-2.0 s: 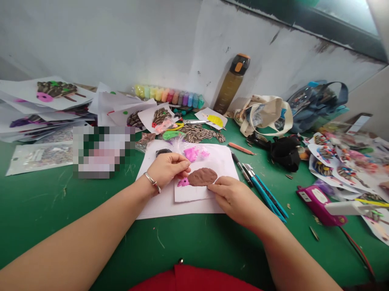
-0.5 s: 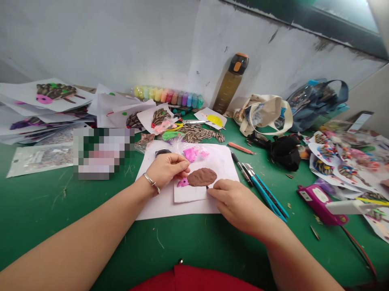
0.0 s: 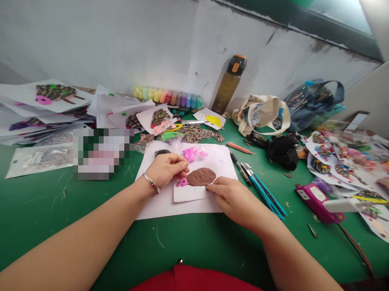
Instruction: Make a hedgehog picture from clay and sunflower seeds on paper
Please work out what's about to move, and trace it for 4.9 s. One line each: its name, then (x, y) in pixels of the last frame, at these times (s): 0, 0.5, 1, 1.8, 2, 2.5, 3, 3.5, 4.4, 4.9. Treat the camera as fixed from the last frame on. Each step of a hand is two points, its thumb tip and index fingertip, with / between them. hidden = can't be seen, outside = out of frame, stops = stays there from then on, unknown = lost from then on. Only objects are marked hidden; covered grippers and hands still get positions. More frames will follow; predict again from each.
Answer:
right hand: (218, 193)/(205, 194) (217, 192)/(201, 188) (218, 191)/(202, 189) (217, 191)/(204, 192) (219, 191)/(203, 189) (219, 193)/(203, 190) (219, 189)/(205, 187) (217, 191)/(210, 196) (208, 184)/(215, 195) (210, 184)/(214, 192)

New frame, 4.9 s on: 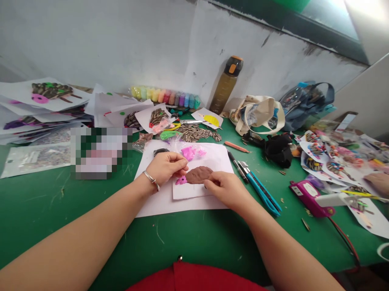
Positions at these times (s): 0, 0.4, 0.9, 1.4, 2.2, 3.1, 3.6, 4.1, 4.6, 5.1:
right hand: (208, 181)/(213, 190) (207, 182)/(213, 191) (207, 181)/(213, 190) (208, 180)/(212, 188) (206, 193)/(210, 202) (200, 167)/(198, 173) (207, 159)/(204, 162) (206, 159)/(199, 155) (190, 171)/(186, 170) (198, 167)/(192, 167)

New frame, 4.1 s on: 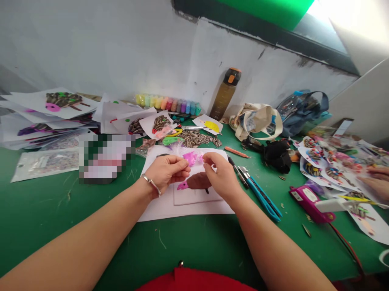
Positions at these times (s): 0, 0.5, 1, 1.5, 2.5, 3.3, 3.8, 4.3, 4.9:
small black clay leg piece: (193, 169) (193, 168) (194, 170) (194, 169) hidden hidden (194, 191) stops
left hand: (192, 161)/(188, 165) (199, 168)/(196, 167) (198, 162)/(194, 170) (200, 168)/(195, 175) (189, 167)/(188, 173) (188, 174)/(191, 177) (188, 174)/(190, 179) (189, 174)/(190, 178) (191, 182)/(189, 184)
right hand: (208, 164)/(201, 160) (193, 175)/(188, 175) (200, 171)/(194, 172) (197, 173)/(193, 173) unknown

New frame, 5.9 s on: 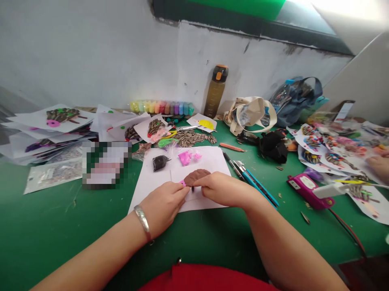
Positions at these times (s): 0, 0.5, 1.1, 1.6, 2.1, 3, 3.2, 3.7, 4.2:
left hand: (185, 198)/(191, 193) (189, 206)/(194, 194) (188, 208)/(194, 193) (189, 207)/(193, 193) (188, 206)/(193, 195) (186, 203)/(192, 197) (186, 203)/(192, 196) (189, 200)/(193, 190) unknown
right hand: (208, 188)/(188, 188) (209, 198)/(196, 195) (207, 198)/(197, 197) (206, 198)/(194, 190) (205, 197)/(194, 192) (203, 198)/(192, 196) (204, 199)/(191, 196) (206, 196)/(196, 193) (207, 197)/(198, 198)

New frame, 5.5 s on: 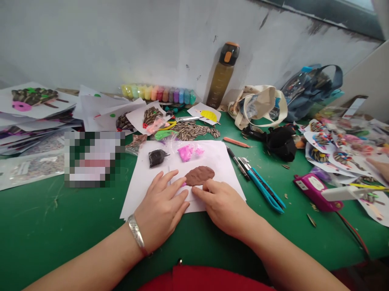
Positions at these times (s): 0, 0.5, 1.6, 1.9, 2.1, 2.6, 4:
left hand: (185, 200)/(191, 194) (186, 201)/(192, 194) (193, 202)/(194, 191) (193, 203)/(195, 191) (192, 202)/(194, 191) (192, 202)/(195, 193) (189, 203)/(192, 193)
right hand: (207, 197)/(193, 192) (207, 200)/(195, 197) (207, 200)/(198, 198) (208, 200)/(196, 194) (209, 199)/(196, 194) (209, 199)/(196, 195) (211, 197)/(195, 189)

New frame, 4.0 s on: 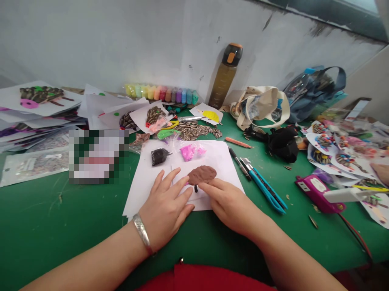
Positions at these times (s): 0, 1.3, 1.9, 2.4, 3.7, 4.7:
left hand: (191, 202)/(194, 192) (192, 201)/(197, 192) (196, 207)/(200, 194) (196, 207)/(201, 194) (186, 201)/(188, 183) (187, 203)/(186, 178)
right hand: (213, 197)/(197, 188) (211, 196)/(197, 192) (228, 191)/(213, 184) (224, 198)/(211, 188) (207, 199)/(200, 188) (197, 194)/(193, 177)

